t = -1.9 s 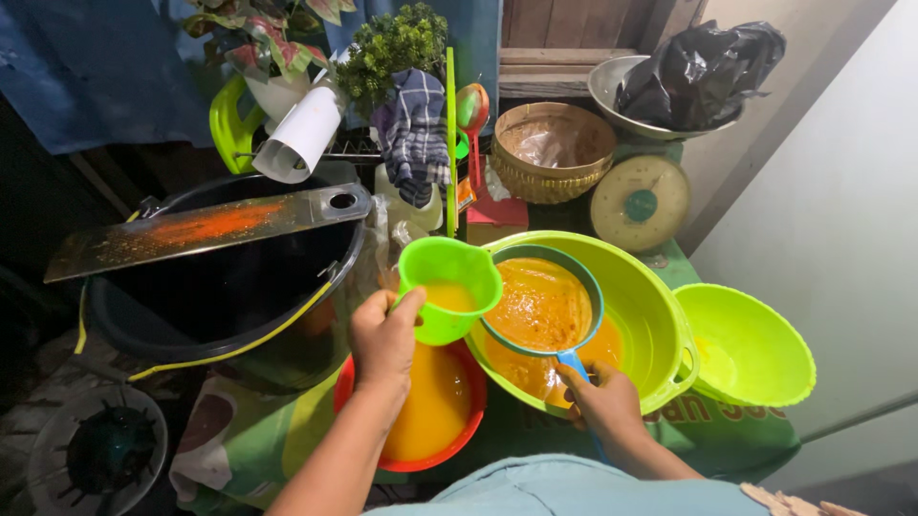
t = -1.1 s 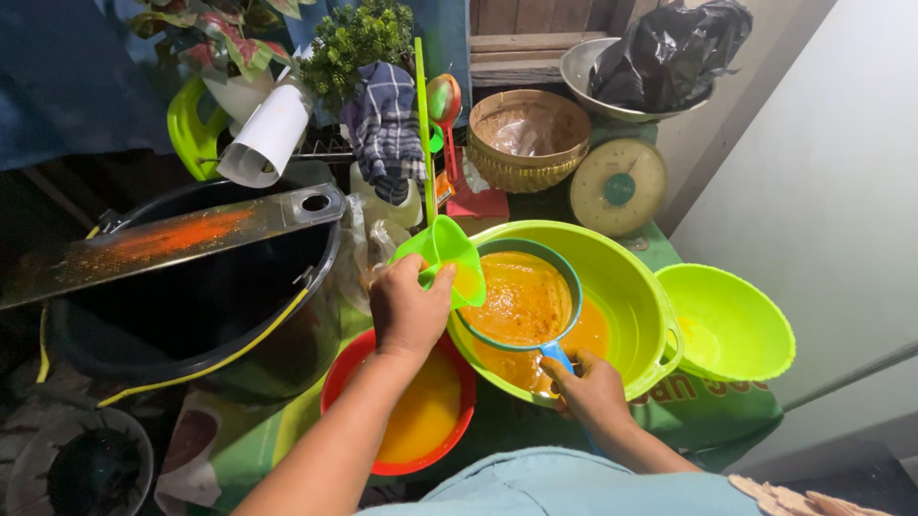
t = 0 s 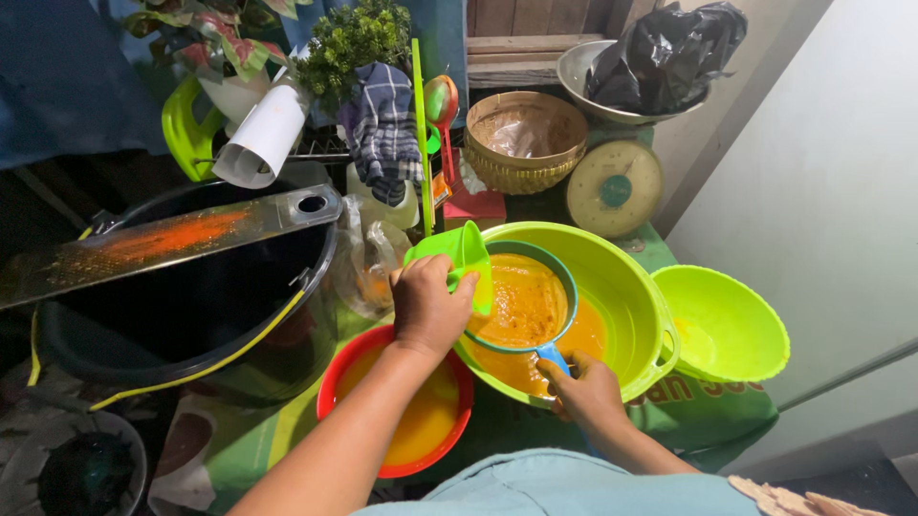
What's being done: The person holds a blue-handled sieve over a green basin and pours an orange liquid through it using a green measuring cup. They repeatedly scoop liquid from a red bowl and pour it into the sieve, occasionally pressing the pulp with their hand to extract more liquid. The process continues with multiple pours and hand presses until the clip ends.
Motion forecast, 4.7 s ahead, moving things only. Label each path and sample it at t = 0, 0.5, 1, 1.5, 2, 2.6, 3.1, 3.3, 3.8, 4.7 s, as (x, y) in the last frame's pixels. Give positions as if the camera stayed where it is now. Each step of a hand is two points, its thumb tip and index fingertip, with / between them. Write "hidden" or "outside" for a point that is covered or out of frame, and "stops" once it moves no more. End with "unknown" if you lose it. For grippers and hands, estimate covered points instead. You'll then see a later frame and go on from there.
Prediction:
green measuring cup: (453, 265) (459, 263) (466, 264) (479, 256) (482, 260) (377, 319) (365, 370) (365, 378) (385, 384) (440, 269)
left hand: (475, 278)/(454, 279) (482, 280)/(462, 281) (491, 292)/(474, 290) (500, 305)/(492, 295) (497, 310)/(482, 306) (386, 338)/(362, 349) (393, 420)/(381, 412) (395, 424)/(382, 410) (372, 394)/(361, 411) (431, 271)/(413, 281)

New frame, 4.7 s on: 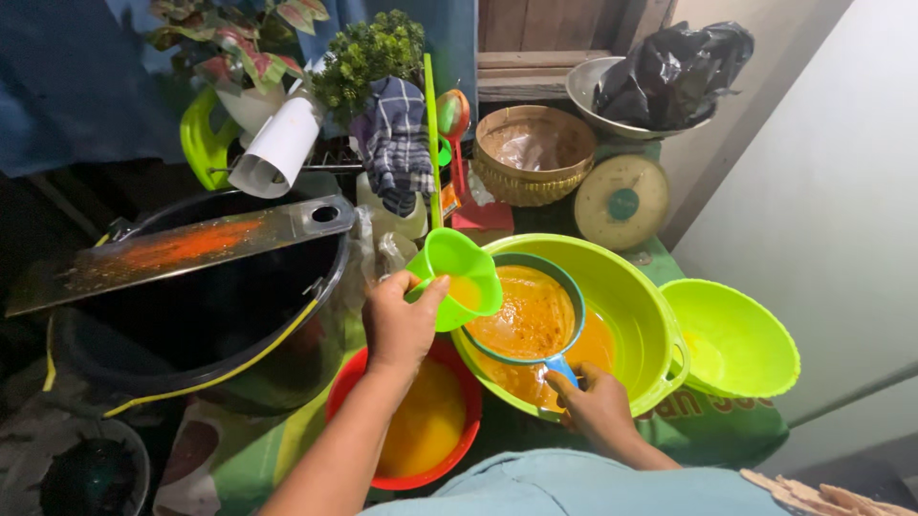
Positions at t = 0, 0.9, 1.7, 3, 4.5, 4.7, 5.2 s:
green measuring cup: (453, 278) (465, 271) (469, 272) (492, 268) (379, 396) (393, 395) (399, 346)
left hand: (444, 279)/(426, 289) (481, 283)/(456, 287) (489, 292)/(467, 290) (504, 322)/(493, 314) (396, 420)/(375, 416) (380, 404)/(360, 415) (374, 351)/(369, 371)

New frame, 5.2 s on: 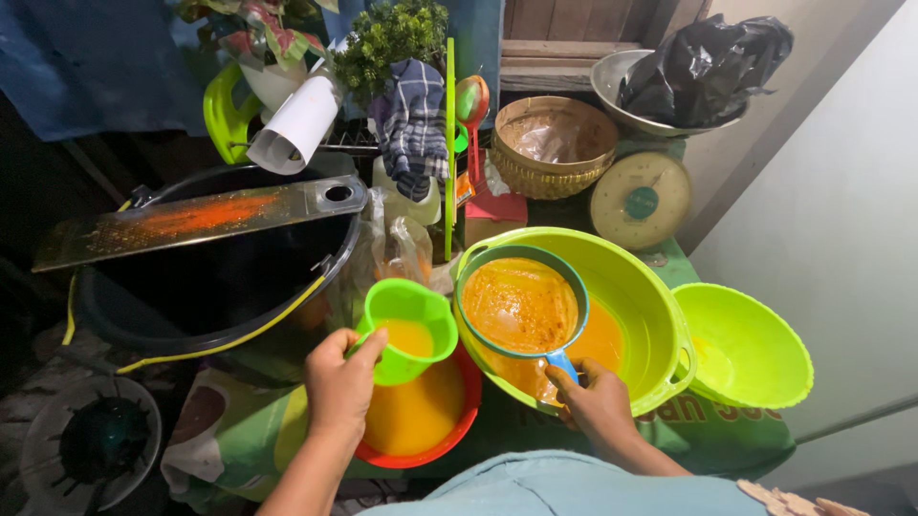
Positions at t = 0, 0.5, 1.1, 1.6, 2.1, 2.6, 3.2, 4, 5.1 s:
green measuring cup: (406, 330) (460, 259) (480, 260) (485, 263) (489, 263) (496, 260) (521, 260) (383, 331) (400, 370)
left hand: (381, 332)/(375, 352) (458, 267)/(434, 270) (496, 278)/(470, 279) (502, 284)/(479, 283) (508, 290)/(486, 289) (514, 296)/(498, 291) (521, 317)/(519, 309) (403, 358)/(379, 360) (396, 383)/(376, 387)

